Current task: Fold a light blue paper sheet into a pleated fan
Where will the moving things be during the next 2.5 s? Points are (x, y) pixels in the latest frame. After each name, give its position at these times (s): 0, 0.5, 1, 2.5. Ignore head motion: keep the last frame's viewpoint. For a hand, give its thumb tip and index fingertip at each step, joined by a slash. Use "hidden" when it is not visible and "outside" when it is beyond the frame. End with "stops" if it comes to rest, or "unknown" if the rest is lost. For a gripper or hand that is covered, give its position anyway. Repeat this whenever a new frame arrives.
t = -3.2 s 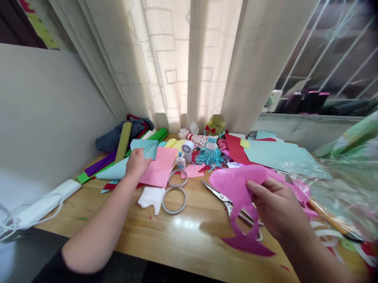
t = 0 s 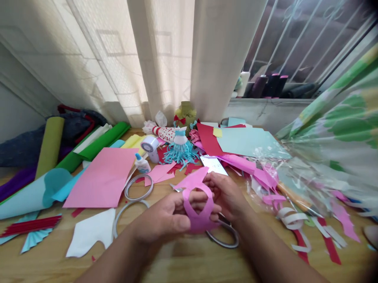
pink dress-shaped paper cutout: (198, 200) (185, 202) (184, 195) (170, 204)
left hand: (190, 225)/(215, 199) (131, 173)/(187, 168) (120, 176)/(182, 160) (145, 187)/(184, 160)
right hand: (209, 175)/(202, 183) (201, 207)/(194, 206) (200, 188)/(192, 193) (165, 257)/(179, 173)

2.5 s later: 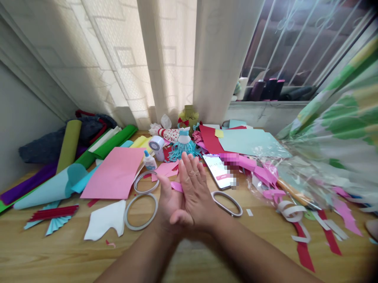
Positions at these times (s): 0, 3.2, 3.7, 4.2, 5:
pink dress-shaped paper cutout: (177, 187) (174, 184) (187, 193) (193, 204) (196, 203)
left hand: (155, 174)/(188, 152) (157, 177)/(175, 148) (167, 181)/(196, 157) (165, 200)/(207, 164) (153, 169)/(197, 159)

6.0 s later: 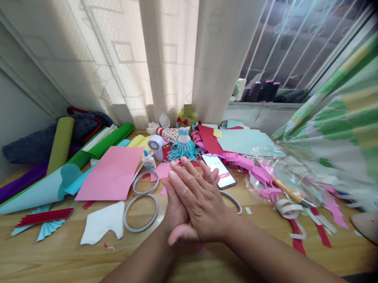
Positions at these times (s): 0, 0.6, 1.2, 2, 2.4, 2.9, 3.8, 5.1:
pink dress-shaped paper cutout: hidden (191, 204) (201, 212) (200, 241) (202, 240) (205, 242) (197, 202) (187, 265)
left hand: (162, 220)/(167, 164) (149, 174)/(200, 159) (145, 170)/(194, 156) unknown
right hand: (168, 243)/(168, 173) (203, 200)/(205, 177) (231, 223)/(224, 188) (152, 227)/(152, 161) (151, 236)/(152, 163) (155, 231)/(156, 165) (208, 170)/(205, 143) (152, 196)/(171, 159)

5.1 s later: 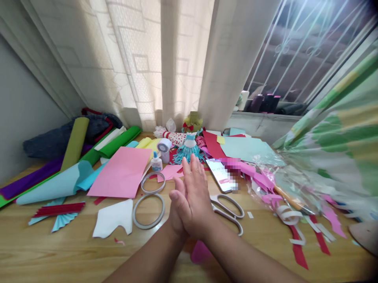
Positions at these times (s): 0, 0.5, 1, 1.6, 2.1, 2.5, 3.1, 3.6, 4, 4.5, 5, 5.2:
pink dress-shaped paper cutout: (200, 252) (209, 247) (198, 201) (214, 198) (210, 195) (225, 223) (209, 245) (195, 225) (202, 221) (204, 225) (208, 183) (205, 173)
right hand: (169, 190)/(183, 160) (177, 188)/(184, 155) (217, 200)/(200, 211) (252, 170)/(205, 180) (234, 174)/(202, 172) (248, 193)/(212, 205) (230, 221)/(225, 210) (221, 227)/(216, 215) (204, 247)/(199, 198) (205, 234)/(202, 231) (213, 184)/(212, 183) (210, 173)/(208, 173)

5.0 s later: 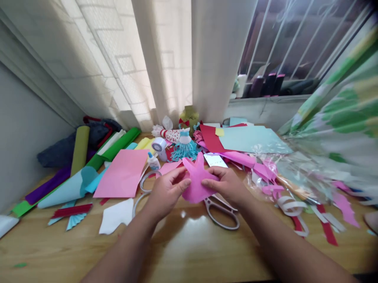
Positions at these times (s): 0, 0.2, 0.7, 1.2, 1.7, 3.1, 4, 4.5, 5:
pink dress-shaped paper cutout: (197, 181) (195, 170) (195, 171) (198, 175) (200, 176) (198, 172) (197, 175) (195, 176) (196, 178)
left hand: (191, 178)/(190, 167) (191, 170)/(189, 161) (189, 174)/(189, 174) (191, 176)/(192, 170) (194, 177)/(193, 169) (191, 172)/(193, 183) (192, 174)/(195, 178) (190, 172)/(192, 179) (190, 173)/(190, 177)
right hand: (201, 182)/(201, 180) (200, 169)/(199, 170) (201, 171)/(198, 172) (203, 173)/(199, 172) (206, 168)/(205, 170) (207, 167)/(202, 166) (203, 171)/(199, 174) (203, 171)/(198, 172) (204, 169)/(201, 176)

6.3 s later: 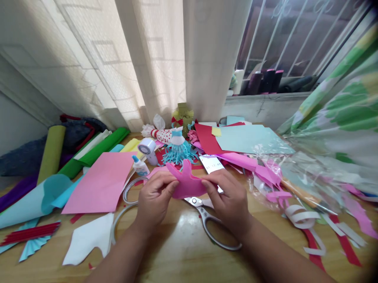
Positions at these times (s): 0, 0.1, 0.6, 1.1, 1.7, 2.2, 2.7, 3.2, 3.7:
pink dress-shaped paper cutout: (187, 182) (187, 184) (186, 186) (189, 188) (190, 192) (186, 199) (181, 198) (184, 195) (186, 192)
left hand: (177, 181)/(179, 183) (178, 180)/(178, 183) (176, 178)/(175, 184) (183, 185)/(182, 186) (186, 185)/(187, 189) (176, 175)/(177, 179) (173, 175)/(174, 181) (177, 185)/(181, 186) (182, 183)/(182, 188)
right hand: (206, 183)/(201, 182) (204, 180)/(200, 180) (202, 176)/(202, 182) (197, 183)/(197, 188) (197, 180)/(197, 185) (192, 188)/(192, 194) (188, 195)/(188, 198) (186, 198)/(181, 190) (189, 192)/(196, 195)

